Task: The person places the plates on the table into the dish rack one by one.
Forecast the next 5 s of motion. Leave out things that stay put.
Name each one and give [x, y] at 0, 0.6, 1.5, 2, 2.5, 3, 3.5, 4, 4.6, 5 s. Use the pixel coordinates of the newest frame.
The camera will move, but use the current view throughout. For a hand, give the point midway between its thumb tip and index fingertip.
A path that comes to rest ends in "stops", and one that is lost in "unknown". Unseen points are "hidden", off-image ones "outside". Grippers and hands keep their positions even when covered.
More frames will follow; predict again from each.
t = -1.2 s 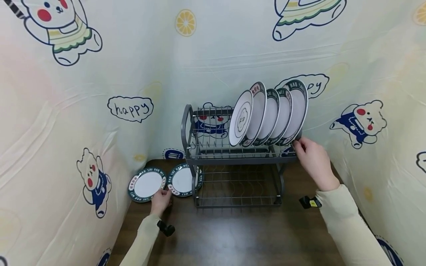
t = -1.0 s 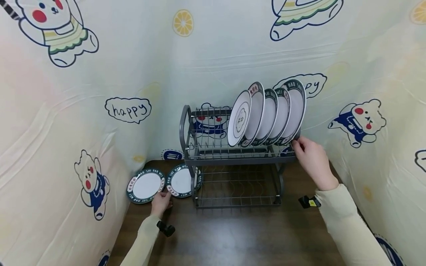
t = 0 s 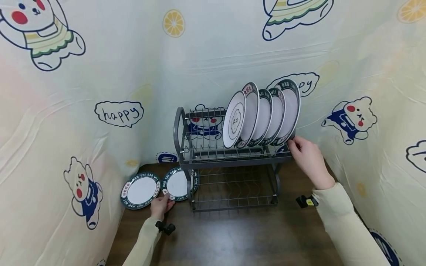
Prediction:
white plate with green lettered rim: [179, 183] [178, 183] [173, 186] [167, 187] [160, 184] [155, 183] [149, 181] [146, 181] [140, 179] [139, 178]
left hand: [162, 196] [161, 195] [155, 194] [148, 196] [137, 195] [128, 193] [119, 191] [114, 187] [104, 183] [101, 181]

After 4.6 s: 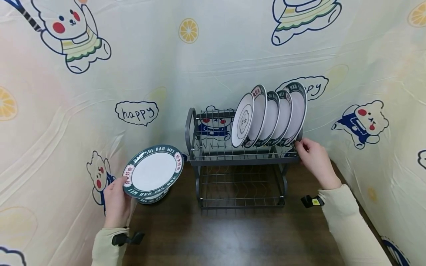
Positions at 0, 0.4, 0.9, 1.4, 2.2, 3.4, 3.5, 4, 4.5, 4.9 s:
white plate with green lettered rim: [154, 172] [153, 171] [157, 171] [174, 173] [189, 174] [210, 176] [212, 177] [220, 177] [223, 177] [225, 174]
left hand: [122, 174] [119, 172] [124, 171] [139, 171] [153, 169] [173, 168] [175, 167] [185, 167] [189, 166] [189, 163]
right hand: [292, 147] [292, 147] [292, 148] [293, 148] [300, 141] [251, 165] [250, 166] [247, 172] stops

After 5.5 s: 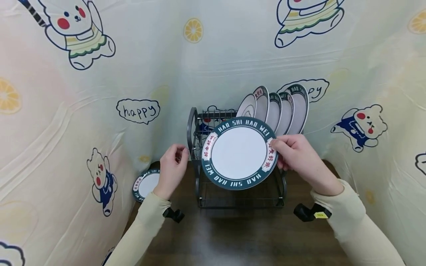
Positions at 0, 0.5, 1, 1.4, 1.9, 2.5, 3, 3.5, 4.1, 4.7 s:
white plate with green lettered rim: [240, 153] [246, 130] [247, 112] [244, 105] [238, 110] [231, 117] stops
right hand: [265, 148] [270, 122] [268, 100] [257, 93] [247, 93] [234, 103] [231, 108] [232, 111] [231, 108] [237, 107]

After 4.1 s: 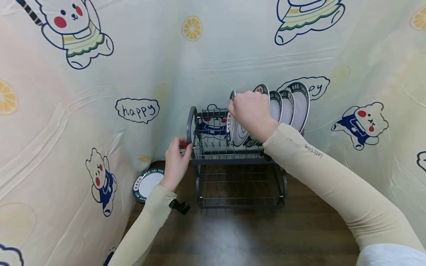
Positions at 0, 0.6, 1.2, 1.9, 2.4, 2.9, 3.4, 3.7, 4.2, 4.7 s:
left hand: [183, 144] [183, 144] [183, 144] [183, 145] [183, 145] [183, 145] [184, 145] [183, 145] [177, 150] [163, 157]
right hand: [231, 106] [237, 106] [252, 120] [273, 133] [285, 141] [297, 149] [297, 150] [296, 153] stops

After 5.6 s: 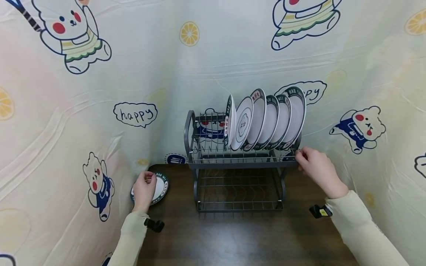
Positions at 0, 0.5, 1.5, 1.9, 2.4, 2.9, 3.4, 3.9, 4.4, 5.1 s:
left hand: [146, 175] [139, 189] [134, 206] [134, 207] [133, 207] [135, 205] [133, 205] [131, 204] [130, 203] [130, 194]

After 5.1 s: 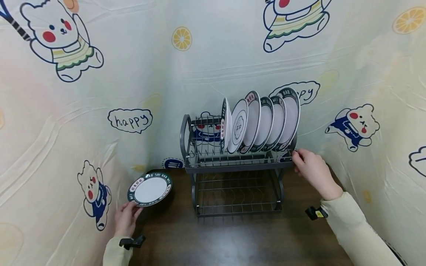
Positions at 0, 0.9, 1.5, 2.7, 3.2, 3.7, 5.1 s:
white plate with green lettered rim: [150, 189] [149, 183] [142, 180] [146, 178] [162, 178] [185, 184] [220, 192]
left hand: [127, 201] [122, 195] [114, 193] [107, 193] [124, 190] [145, 189] [181, 188]
right hand: [289, 158] [289, 159] [289, 159] [293, 155] [290, 160] [268, 168] [244, 189]

